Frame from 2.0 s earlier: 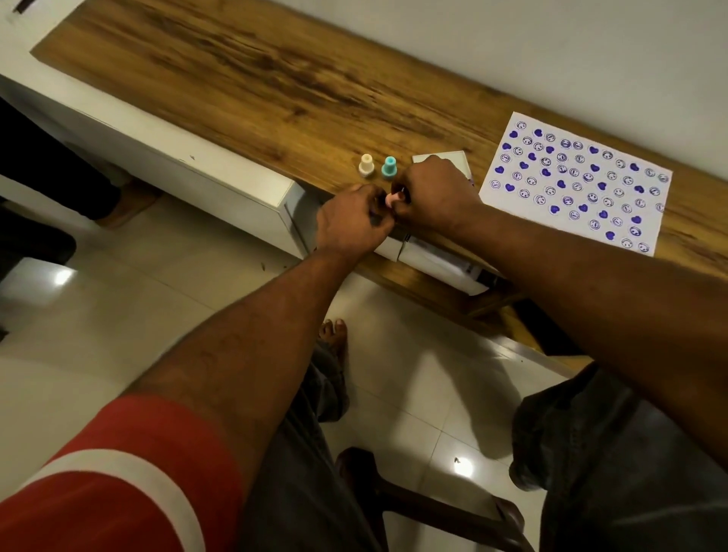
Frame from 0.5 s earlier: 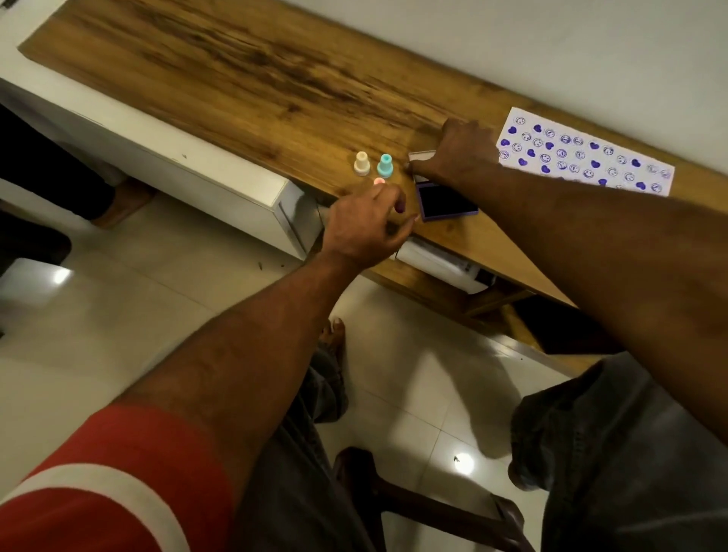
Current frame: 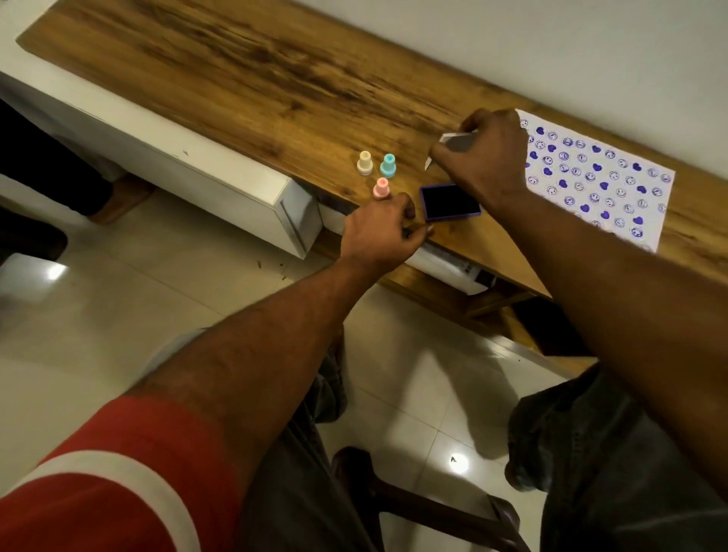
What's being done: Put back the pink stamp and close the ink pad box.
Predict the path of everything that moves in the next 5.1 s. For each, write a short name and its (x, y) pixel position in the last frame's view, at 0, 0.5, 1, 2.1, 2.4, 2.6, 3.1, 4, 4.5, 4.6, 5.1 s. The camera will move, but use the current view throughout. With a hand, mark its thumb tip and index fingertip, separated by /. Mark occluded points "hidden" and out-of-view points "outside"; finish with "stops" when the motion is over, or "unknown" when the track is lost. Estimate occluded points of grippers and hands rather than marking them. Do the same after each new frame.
white ink pad lid: (453, 146) (448, 200) (453, 217) (450, 217) (451, 216) (449, 218) (448, 214) (451, 221) (450, 220) (449, 221) (446, 216)
purple ink pad base: (449, 201) (449, 201) (451, 223) (448, 223) (449, 224) (447, 223) (447, 221) (448, 226) (448, 225) (447, 224) (444, 219)
left hand: (431, 222)/(408, 212) (425, 229)/(408, 214) (424, 239)/(411, 218) (427, 243)/(416, 217) (427, 243)/(416, 216) (427, 242)/(416, 215) (427, 243)/(416, 215) (442, 247)/(420, 202) (447, 251)/(422, 205) (444, 248)/(420, 206) (441, 245)/(419, 205)
right hand: (434, 143)/(460, 133) (431, 203)/(462, 201) (422, 225)/(459, 218) (422, 225)/(465, 207) (431, 225)/(467, 211) (426, 229)/(463, 213) (426, 228)/(462, 207) (432, 237)/(462, 208) (427, 236)/(467, 194) (424, 236)/(464, 195) (425, 236)/(450, 188)

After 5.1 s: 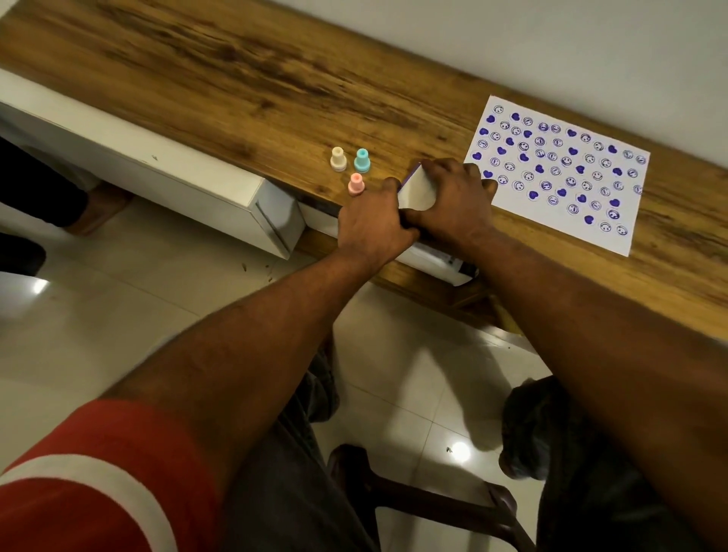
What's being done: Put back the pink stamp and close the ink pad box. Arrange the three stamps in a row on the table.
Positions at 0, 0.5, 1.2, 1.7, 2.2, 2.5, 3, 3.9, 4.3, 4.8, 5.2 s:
teal stamp: (362, 160) (362, 160) (362, 160) (362, 160) (362, 160) (362, 158) (402, 69) (425, 61) stops
cream stamp: (338, 158) (338, 158) (338, 158) (338, 158) (338, 158) (338, 158) (341, 153) (341, 153) (341, 153) (342, 153) (345, 140)
white ink pad lid: (420, 191) (421, 152) (454, 91) (456, 88) (447, 85) (447, 85) (447, 85) (447, 85) (446, 77) (446, 69) (433, 43)
purple ink pad base: (417, 193) (418, 153) (452, 91) (454, 88) (444, 85) (444, 85) (444, 85) (444, 85) (444, 87) (446, 91) (448, 97)
left hand: (419, 222)/(395, 184) (446, 207)/(407, 166) (467, 144)/(430, 110) (475, 145)/(438, 104) (331, 113)/(315, 106) (332, 178)/(324, 144) (347, 169)/(335, 146) (348, 171)/(333, 148) (346, 172)/(334, 149) (344, 173)/(335, 149) (345, 151)/(331, 115)
right hand: (403, 213)/(425, 167) (406, 168)/(419, 135) (432, 125)/(451, 78) (436, 125)/(455, 73) (383, 155)/(370, 128) (362, 162)/(349, 143) (398, 81)/(399, 63) (420, 71)/(443, 42) (428, 118)/(455, 64) (425, 110)/(454, 57) (356, 145)/(354, 117)

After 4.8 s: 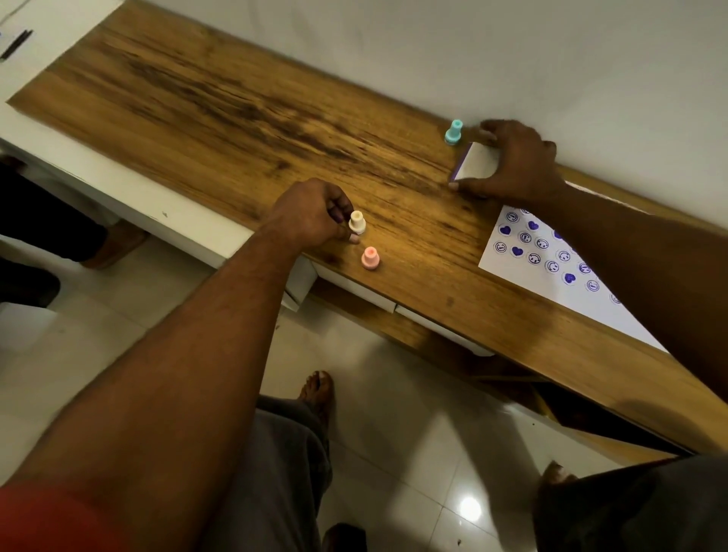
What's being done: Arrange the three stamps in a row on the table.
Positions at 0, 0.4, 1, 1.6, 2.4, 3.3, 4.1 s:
pink stamp: (371, 257) (371, 257) (371, 257) (371, 257) (371, 257) (380, 222) (437, 166)
cream stamp: (357, 222) (362, 209) (413, 165) (446, 150) stops
left hand: (359, 243)/(350, 217) (360, 221)/(349, 181) (345, 235)/(353, 228) (359, 237)/(367, 227) stops
right hand: (451, 183)/(484, 128) (373, 218)/(373, 187) (406, 173)/(420, 162) (433, 159)/(461, 149) (429, 157)/(463, 151) (373, 225)/(378, 215) (434, 164)/(451, 165)

